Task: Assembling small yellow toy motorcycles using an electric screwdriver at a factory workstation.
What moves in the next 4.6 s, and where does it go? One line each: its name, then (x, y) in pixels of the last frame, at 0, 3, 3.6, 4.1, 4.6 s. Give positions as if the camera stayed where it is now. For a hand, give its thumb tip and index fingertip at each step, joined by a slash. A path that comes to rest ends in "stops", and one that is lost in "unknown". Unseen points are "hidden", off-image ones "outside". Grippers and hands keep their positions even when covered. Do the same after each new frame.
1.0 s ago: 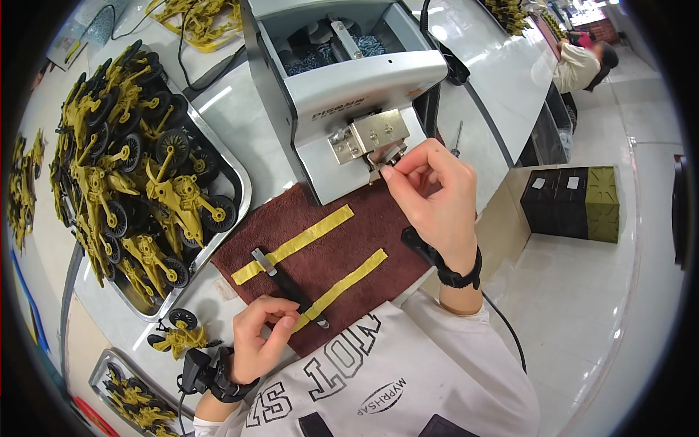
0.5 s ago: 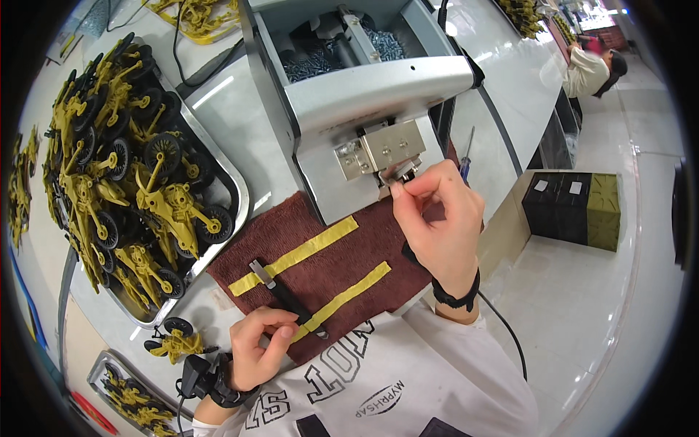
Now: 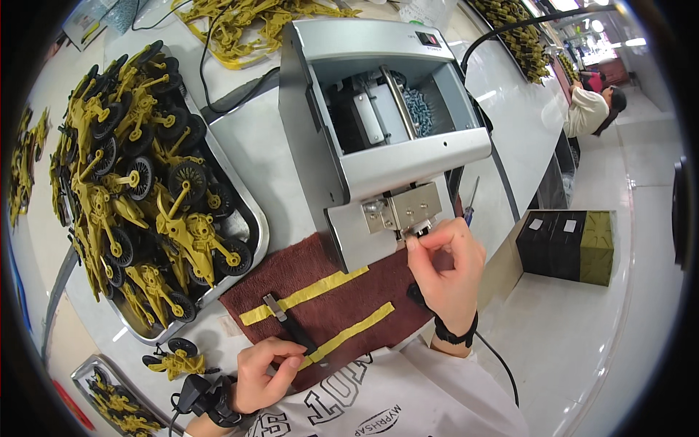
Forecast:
black electric screwdriver: (454, 184) hidden hidden hidden (479, 179)
right hand: (410, 240)/(427, 246) (411, 242)/(428, 247) (412, 243)/(429, 246) (479, 240)/(484, 220) (476, 171)/(471, 151)

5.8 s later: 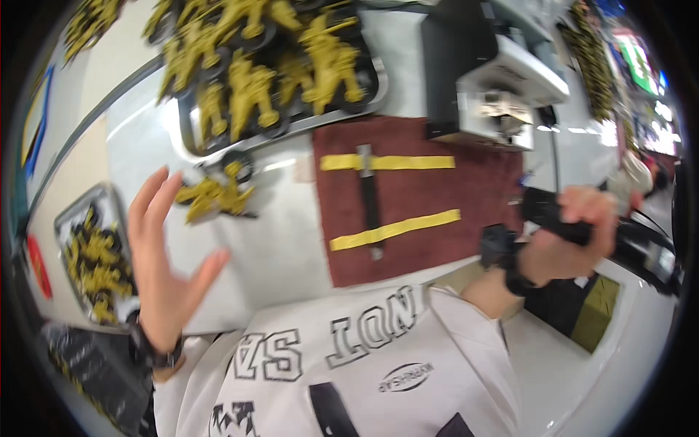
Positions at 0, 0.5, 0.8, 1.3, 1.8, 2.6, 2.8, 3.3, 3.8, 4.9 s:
black electric screwdriver: (601, 235) (600, 131) (605, 118) (597, 122) (594, 146) (543, 201) (539, 190) (620, 191) (572, 242) (498, 164)
yellow toy motorcycle: (216, 194) (221, 217) (239, 216) (406, 198) (391, 197) (394, 196) (396, 196) (398, 196) (396, 197) (393, 199)
left hand: (214, 247)/(178, 176) (201, 228)/(194, 195) (236, 245)/(238, 192) (368, 193)/(352, 134) (374, 236)/(403, 170) (382, 238)/(389, 163) (385, 238)/(392, 162) (385, 237)/(397, 164) (384, 237)/(392, 160) (379, 237)/(389, 157)
right hand: (608, 216)/(607, 181) (584, 102)/(615, 96) (584, 92)/(597, 91) (587, 91)/(598, 96) (559, 123)/(562, 125) (510, 202)/(557, 129) (484, 177)/(549, 123) (651, 200)/(657, 159) (572, 265)/(615, 165) (439, 178)/(493, 77)

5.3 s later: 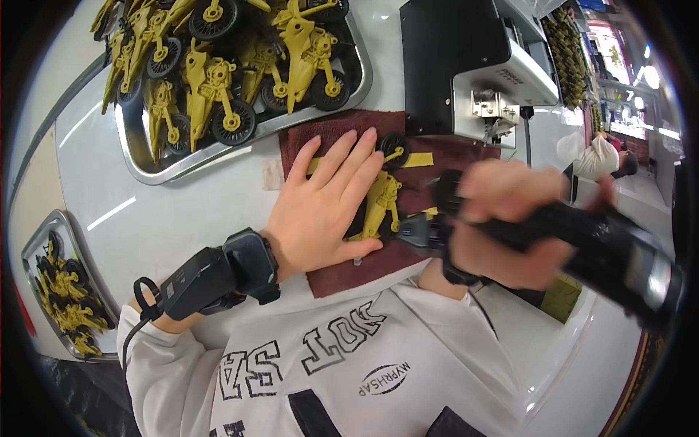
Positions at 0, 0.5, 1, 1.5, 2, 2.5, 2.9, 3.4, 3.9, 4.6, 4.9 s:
black electric screwdriver: (557, 235) (599, 167) (564, 171) (545, 161) (550, 163) (609, 173) (539, 310) (528, 280) (522, 289) (514, 285) (586, 255)
left hand: (372, 240)/(377, 154) (367, 236)/(371, 153) (370, 241)/(373, 154) (373, 243)/(375, 154) (362, 239)/(368, 157) (363, 236)/(372, 156) (370, 244)/(382, 161) (368, 243)/(384, 165) (369, 245)/(382, 164) (370, 243)/(386, 165) (363, 240)/(380, 162)
right hand: (588, 265)/(622, 179) (590, 141)/(607, 106) (533, 137)/(578, 90) (543, 143)/(570, 93) (511, 129)/(528, 81) (606, 146)/(612, 132) (496, 331)/(571, 238) (499, 294)/(556, 208) (490, 302)/(517, 235) (447, 298)/(531, 246) (596, 275)/(626, 211)

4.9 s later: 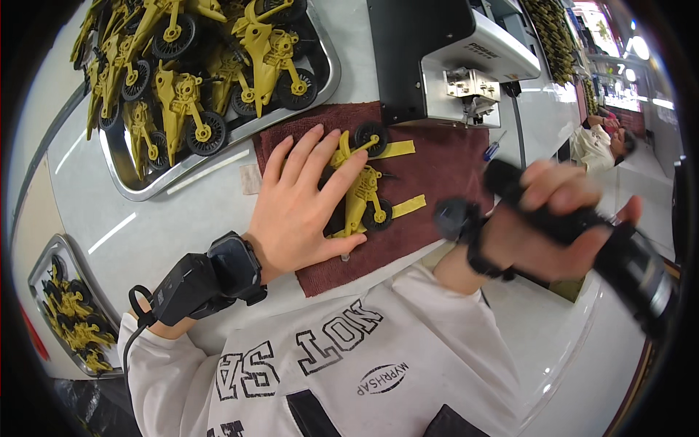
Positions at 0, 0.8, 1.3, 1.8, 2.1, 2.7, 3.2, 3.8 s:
black electric screwdriver: (584, 235) (508, 312) (475, 309) (535, 281) (552, 218) (541, 210) (509, 218) (507, 170)
yellow toy motorcycle: (362, 186) (358, 177) (352, 180) (361, 184) (347, 204) (71, 313) hidden hidden
left hand: (353, 235)/(361, 155) (350, 222)/(359, 140) (347, 216)/(357, 142) (356, 222)/(364, 141) (303, 242)/(322, 142) (226, 270)/(174, 184) (314, 280)/(351, 189) (329, 277)/(360, 196)
right hand: (597, 256)/(626, 184) (479, 354)/(582, 250) (360, 287)/(435, 234) (541, 317)/(596, 221) (566, 234)/(573, 182) (551, 209)/(557, 176) (498, 209)/(507, 201) (488, 177)/(513, 170)

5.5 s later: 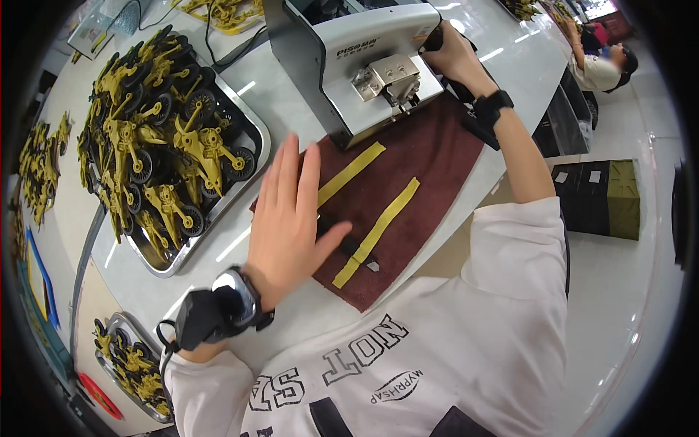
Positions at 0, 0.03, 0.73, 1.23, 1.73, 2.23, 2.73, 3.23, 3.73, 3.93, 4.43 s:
black electric screwdriver: (450, 66) (451, 68) (506, 150) (560, 124) (517, 96) (515, 93) (541, 78) (490, 19) (521, 70) (539, 91) (517, 89)
silver screw feeder machine: (358, 57) (358, 57) (358, 57) (358, 57) (365, 48) (367, 39) (375, 57) (372, 43) (379, 46) stops
left hand: (336, 224)/(310, 144) (334, 236)/(311, 157) (295, 269)/(293, 244) (319, 141)/(329, 54) (367, 39)/(328, 15) (379, 10)/(334, 3) (364, 39)/(340, 12) (367, 25)/(335, 5) (374, 29)/(337, 14) (219, 142)/(192, 51) (156, 189)/(88, 148)
right hand: (425, 51)/(438, 27) (427, 52)/(440, 27) (492, 161)/(506, 141) (536, 116)/(553, 89) (479, 83)/(504, 65) (480, 80)/(502, 61) (529, 50)/(548, 43) outside/(493, 7) (496, 47)/(523, 35) (518, 65)/(539, 51) (489, 74)/(512, 55)

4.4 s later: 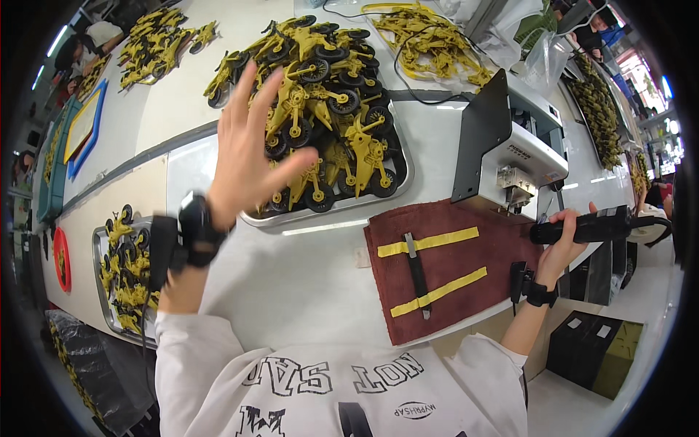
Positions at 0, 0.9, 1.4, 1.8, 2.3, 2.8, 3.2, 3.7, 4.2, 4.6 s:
black electric screwdriver: (582, 227) (585, 245) (587, 237) (586, 242) (583, 242) (585, 242) (615, 269) (593, 185) (543, 252) (526, 225)
left hand: (311, 153)/(282, 72) (423, 287)/(446, 235) (440, 297)/(443, 228) (425, 305)/(441, 236) (406, 300)/(408, 220) (406, 291)/(413, 214) (430, 293)/(449, 234) (430, 295)/(443, 237) (419, 300)/(444, 255) (423, 301)/(442, 262)
right hand: (570, 209)/(589, 200) (577, 222)/(595, 216) (579, 214)/(596, 210) (578, 218)/(595, 214) (571, 217)/(594, 210) (577, 218)/(595, 212) (635, 259)/(643, 239) (633, 203)/(602, 135) (581, 322)/(556, 166) (564, 265)/(513, 159)

